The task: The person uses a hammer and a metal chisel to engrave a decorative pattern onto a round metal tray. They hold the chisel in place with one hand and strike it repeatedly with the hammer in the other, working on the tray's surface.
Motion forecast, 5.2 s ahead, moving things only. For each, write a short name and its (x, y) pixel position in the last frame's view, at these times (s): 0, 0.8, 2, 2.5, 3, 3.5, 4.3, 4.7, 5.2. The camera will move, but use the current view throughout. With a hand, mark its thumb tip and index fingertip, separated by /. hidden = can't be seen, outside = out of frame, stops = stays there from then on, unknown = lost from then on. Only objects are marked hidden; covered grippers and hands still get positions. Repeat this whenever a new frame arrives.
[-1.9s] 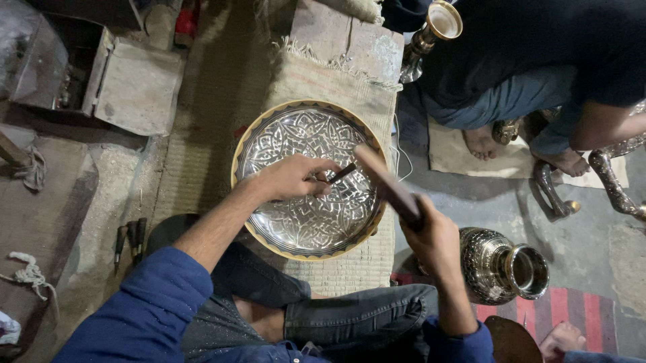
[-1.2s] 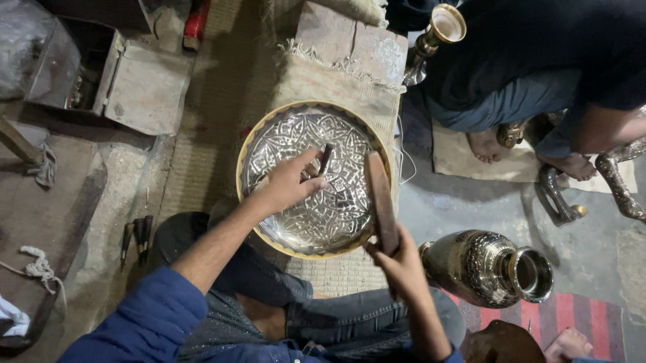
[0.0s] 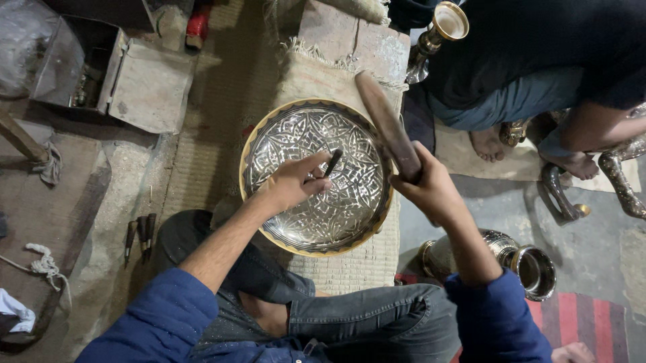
wooden stick hammer: (400, 148) (397, 163) (404, 176) (414, 148) (407, 198) (426, 226) (401, 214) (408, 215) (407, 217)
small dark metal chisel: (331, 165) (332, 166) (331, 164) (333, 163) (335, 163) (346, 184) stops
left hand: (334, 183)/(338, 160) (335, 185)/(340, 163) (332, 180)/(336, 155) (335, 180)/(341, 157) (332, 186)/(340, 161) (334, 202)/(352, 179) stops
right hand: (391, 176)/(397, 150) (400, 186)/(410, 161) (420, 184)/(418, 172) (402, 180)/(416, 145) (411, 224)/(424, 205) (401, 237)/(416, 227) (399, 237)/(413, 220) (402, 240)/(418, 225) (415, 244)/(423, 225)

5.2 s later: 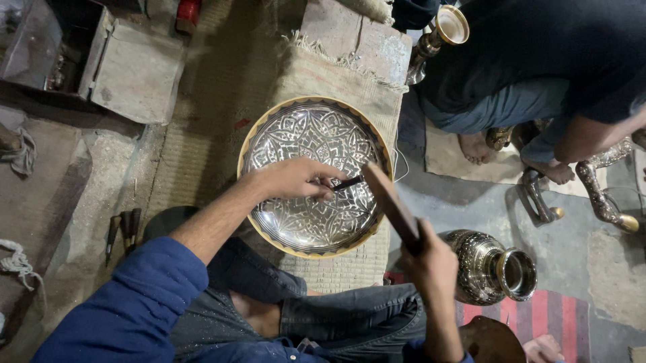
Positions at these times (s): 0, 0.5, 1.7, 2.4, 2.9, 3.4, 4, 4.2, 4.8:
wooden stick hammer: (399, 217) (400, 204) (388, 169) (390, 182) (405, 177) (404, 164) (398, 140) (395, 151) (393, 157)
small dark metal chisel: (344, 185) (326, 165) (322, 171) (326, 173) (326, 168) (314, 159) (310, 167) stops
left hand: (333, 201)/(349, 181) (326, 187)/(327, 165) (323, 191)/(328, 168) (325, 190)/(334, 167) (323, 187)/(330, 163) (319, 180)/(312, 163) stops
right hand: (406, 244)/(414, 226) (392, 231)/(413, 198) (396, 190)/(400, 157) (404, 198)/(400, 168) (415, 194)/(418, 162) (407, 190)/(420, 155) (404, 164)/(410, 128) (403, 160)/(395, 127) (412, 165)/(394, 136)

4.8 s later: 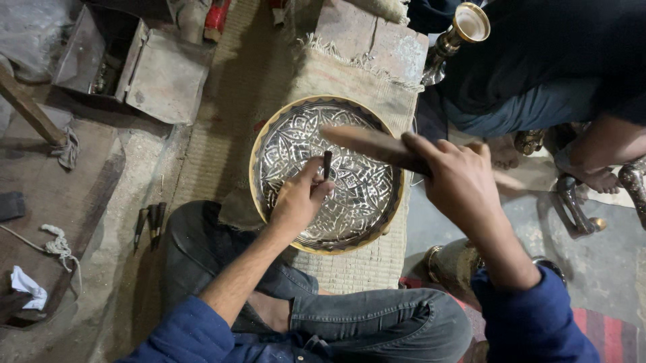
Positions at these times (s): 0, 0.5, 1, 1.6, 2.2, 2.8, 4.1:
wooden stick hammer: (407, 157) (407, 158) (406, 154) (409, 135) (415, 198) (411, 167) (424, 179)
left hand: (330, 183)/(328, 166) (334, 185)/(328, 167) (331, 187)/(330, 170) (330, 185)/(326, 167) (335, 193)/(335, 174) (334, 191)/(332, 171) (334, 191)/(340, 170)
right hand: (427, 166)/(408, 136) (419, 173)/(413, 138) (415, 172)/(415, 134) (410, 162)/(419, 117) (435, 209)/(423, 182) (409, 193)/(419, 154) (433, 186)/(430, 161)

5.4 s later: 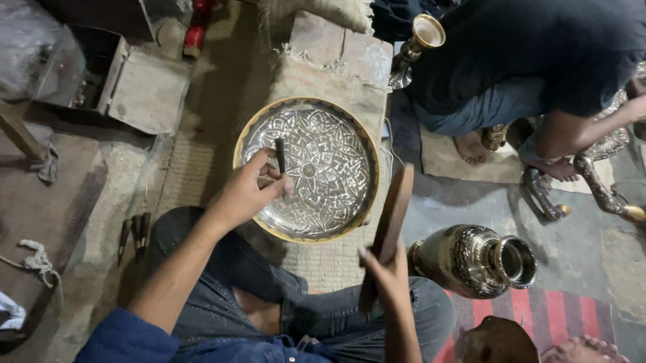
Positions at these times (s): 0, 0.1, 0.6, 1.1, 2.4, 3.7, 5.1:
wooden stick hammer: (388, 237) (389, 209) (370, 248) (424, 230) (405, 219) (405, 199) (405, 205)
small dark metal chisel: (281, 158) (283, 156) (331, 157) (341, 181) (345, 183) (336, 177) (339, 178)
left hand: (291, 182)/(288, 161) (292, 180)/(289, 158) (325, 178)/(335, 153) (326, 194)/(346, 178) (331, 196)/(351, 183) (325, 194)/(340, 175) (326, 194)/(342, 178)
right hand: (363, 252)/(380, 232) (365, 223)/(382, 209) (342, 269)/(367, 244) (389, 244)/(406, 235) (388, 240)/(403, 225) (386, 224)/(401, 205) (390, 229)/(404, 208)

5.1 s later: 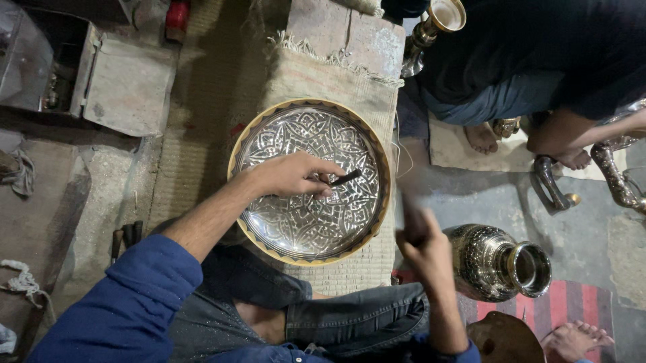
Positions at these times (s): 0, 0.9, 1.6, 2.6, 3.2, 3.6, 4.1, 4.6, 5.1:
wooden stick hammer: (414, 207) (437, 191) (392, 200) (393, 198) (382, 202) (398, 167) (398, 152) (389, 161) (391, 171)
small dark metal chisel: (343, 179) (336, 178) (338, 178) (337, 175) (319, 165) (320, 162) stops
left hand: (330, 197)/(346, 179) (325, 197)/(338, 170) (326, 198)/(340, 172) (325, 191)/(341, 169) (321, 187)/(319, 157) (322, 186)/(322, 155) (321, 187)/(323, 158) (323, 187)/(328, 159) (324, 184)/(333, 160)
right hand: (398, 233)/(413, 210) (402, 215)/(425, 192) (395, 227)/(408, 199) (403, 224)/(417, 195) (370, 240)/(388, 209) (402, 178)/(408, 160) (397, 186)/(405, 148) (399, 188)/(405, 152) (406, 189)/(403, 157)

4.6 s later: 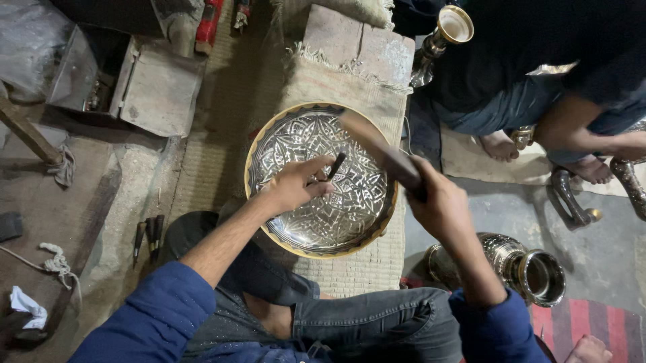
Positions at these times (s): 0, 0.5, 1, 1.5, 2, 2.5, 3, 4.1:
wooden stick hammer: (398, 165) (400, 176) (403, 178) (415, 157) (417, 211) (417, 237) (422, 223) (427, 232)
small dark metal chisel: (334, 168) (336, 168) (337, 169) (337, 166) (344, 174) (353, 190) stops
left hand: (334, 189)/(339, 163) (334, 187)/(344, 164) (334, 187)/(342, 165) (333, 186)/(338, 162) (334, 195)/(348, 173) (338, 206)/(356, 187) stops
right hand: (407, 192)/(413, 157) (415, 193)/(411, 162) (423, 192)/(416, 165) (409, 188)/(422, 151) (412, 250)/(425, 222) (400, 256)/(422, 229) (395, 253)/(418, 226) (399, 253)/(424, 228)

